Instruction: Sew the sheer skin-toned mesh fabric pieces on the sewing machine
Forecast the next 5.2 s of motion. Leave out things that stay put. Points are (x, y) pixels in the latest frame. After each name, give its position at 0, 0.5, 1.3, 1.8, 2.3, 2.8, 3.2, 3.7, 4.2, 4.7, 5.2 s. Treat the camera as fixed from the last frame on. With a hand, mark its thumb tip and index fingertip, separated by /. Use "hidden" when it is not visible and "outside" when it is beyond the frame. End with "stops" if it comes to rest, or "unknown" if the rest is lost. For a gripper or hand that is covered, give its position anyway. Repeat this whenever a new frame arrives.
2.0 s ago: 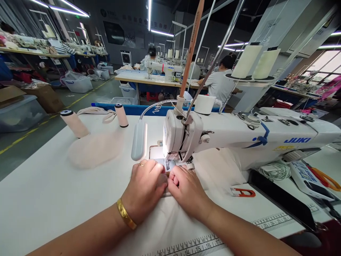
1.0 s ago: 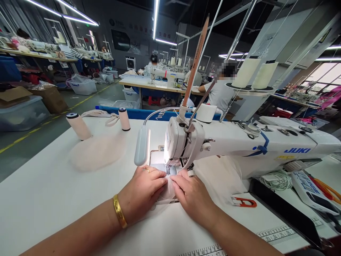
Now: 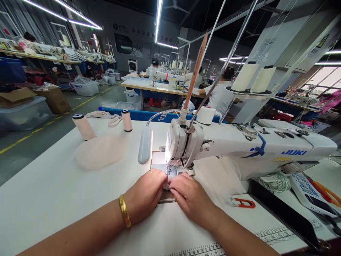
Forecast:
sheer skin-toned mesh piece: (167, 183) (169, 186) (168, 181) (169, 180) (168, 177) (167, 178) (175, 179) (171, 182) (169, 180) (168, 175) (164, 172)
left hand: (162, 184)/(165, 190) (160, 186)/(167, 195) (158, 184)/(167, 191) (158, 185)/(168, 191) (162, 177)/(168, 183) (165, 184)/(160, 190) (162, 180)/(159, 185) (165, 187)/(168, 190) (164, 186)/(169, 189) (164, 178)/(165, 185) (163, 166)/(162, 166)
right hand: (176, 187)/(174, 197) (177, 189)/(176, 196) (183, 187)/(176, 194) (185, 187)/(175, 191) (182, 181)/(172, 181) (183, 180)/(174, 178) (190, 177)/(184, 180) (181, 192)/(179, 199) (184, 191)/(180, 198) (184, 186)/(175, 188) (182, 181)/(170, 173)

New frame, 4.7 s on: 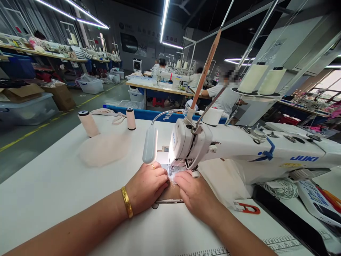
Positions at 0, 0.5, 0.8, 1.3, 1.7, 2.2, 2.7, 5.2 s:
sheer skin-toned mesh piece: (171, 175) (166, 172) (166, 169) (134, 186) (103, 236) (62, 193) (82, 154) hidden
left hand: (167, 178)/(168, 185) (165, 165)/(164, 166) (171, 155)/(168, 151) (139, 165)/(142, 160) (87, 243)/(107, 240) (68, 182)/(77, 182) (76, 138)/(84, 145) (182, 252)/(184, 232)
right hand: (187, 186)/(177, 189) (185, 182)/(172, 173) (183, 181)/(171, 170) (168, 202)/(152, 198) (104, 249)/(108, 197) (53, 188)/(69, 165) (91, 147)/(107, 150) (267, 181)/(254, 182)

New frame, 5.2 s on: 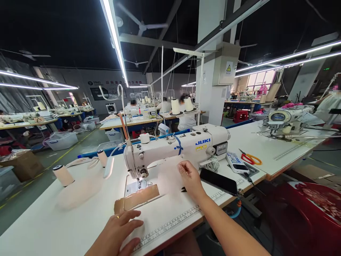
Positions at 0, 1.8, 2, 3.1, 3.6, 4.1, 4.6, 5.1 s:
sheer skin-toned mesh piece: (170, 186) (137, 240) (132, 221) (135, 218) (135, 218) (135, 218) (139, 222) (142, 218)
left hand: (139, 232)/(144, 223) (129, 236)/(133, 228) (130, 208)/(132, 201) (136, 197)/(135, 203) (137, 197)/(135, 204) (138, 198)/(137, 200) (136, 202)/(133, 206) (136, 195)/(137, 204)
right hand: (180, 166)/(179, 169) outside/(121, 225) (134, 215)/(140, 212) (136, 197)/(139, 200) (136, 198)/(138, 200) (137, 197)/(140, 201) (141, 196)/(143, 200) (146, 193)/(144, 195)

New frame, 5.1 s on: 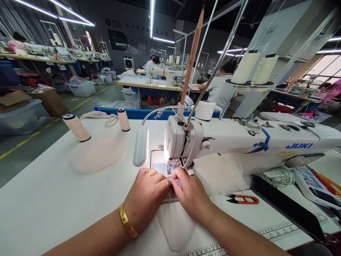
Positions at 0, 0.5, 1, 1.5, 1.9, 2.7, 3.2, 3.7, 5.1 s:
sheer skin-toned mesh piece: (174, 215) (174, 212) (174, 204) (174, 199) (171, 187) (171, 194) (170, 190) (169, 180) (171, 183)
left hand: (167, 182)/(166, 193) (167, 184)/(170, 189) (166, 183)/(171, 184) (168, 196)/(169, 190) (159, 183)/(164, 191) (171, 191)/(168, 200) (166, 184)/(169, 191) (162, 179)/(169, 185) (162, 182)/(167, 191)
right hand: (176, 180)/(174, 182) (178, 181)/(172, 186) (181, 178)/(173, 180) (180, 181)/(173, 180) (179, 189)/(176, 195) (171, 205)/(184, 208) (170, 207)/(174, 198) (178, 183)/(174, 188) (174, 190)/(174, 193)

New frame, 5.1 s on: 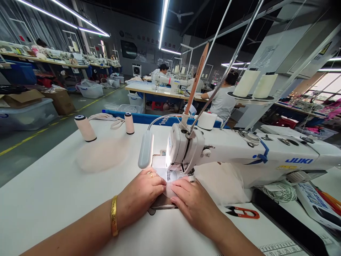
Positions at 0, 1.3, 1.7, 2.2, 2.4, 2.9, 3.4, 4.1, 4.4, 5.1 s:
sheer skin-toned mesh piece: (170, 188) (168, 192) (171, 194) (171, 189) (172, 187) (170, 189) (169, 178) (169, 184) (169, 181) (162, 180)
left hand: (162, 186)/(166, 196) (158, 190)/(157, 201) (164, 195)/(164, 205) (164, 186)/(167, 191) (163, 189)/(167, 198) (162, 195)/(168, 206) (163, 178)/(161, 189) (157, 190)/(166, 199) (159, 183)/(166, 190) (160, 189)/(159, 181)
right hand: (173, 196)/(173, 199) (181, 199)/(176, 205) (184, 198)/(176, 201) (186, 190)/(177, 190) (185, 192)/(174, 190) (181, 197)/(173, 200) (178, 186)/(170, 186) (182, 191)/(173, 195) (180, 187)/(170, 185) (176, 190)/(166, 183)

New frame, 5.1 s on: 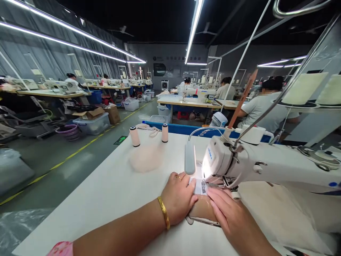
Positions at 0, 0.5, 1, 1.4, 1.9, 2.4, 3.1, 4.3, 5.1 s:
sheer skin-toned mesh piece: (199, 188) (192, 211) (194, 224) (204, 222) (211, 210) (213, 208) (213, 208) (212, 207) outside
left hand: (198, 198)/(196, 189) (187, 185)/(186, 187) (185, 190)/(181, 193) (201, 199)/(197, 205) (205, 206)/(211, 199) (207, 199)/(216, 196) (202, 195)/(215, 197) (203, 195)/(210, 201) (226, 231)/(220, 239)
right hand: (216, 203)/(204, 193) (207, 220)/(195, 214) (220, 228)/(220, 235) (213, 225)/(210, 209) (217, 202)/(216, 209) (218, 203)/(217, 210) (219, 202)/(214, 208) (216, 206)/(212, 206) (235, 232)/(241, 239)

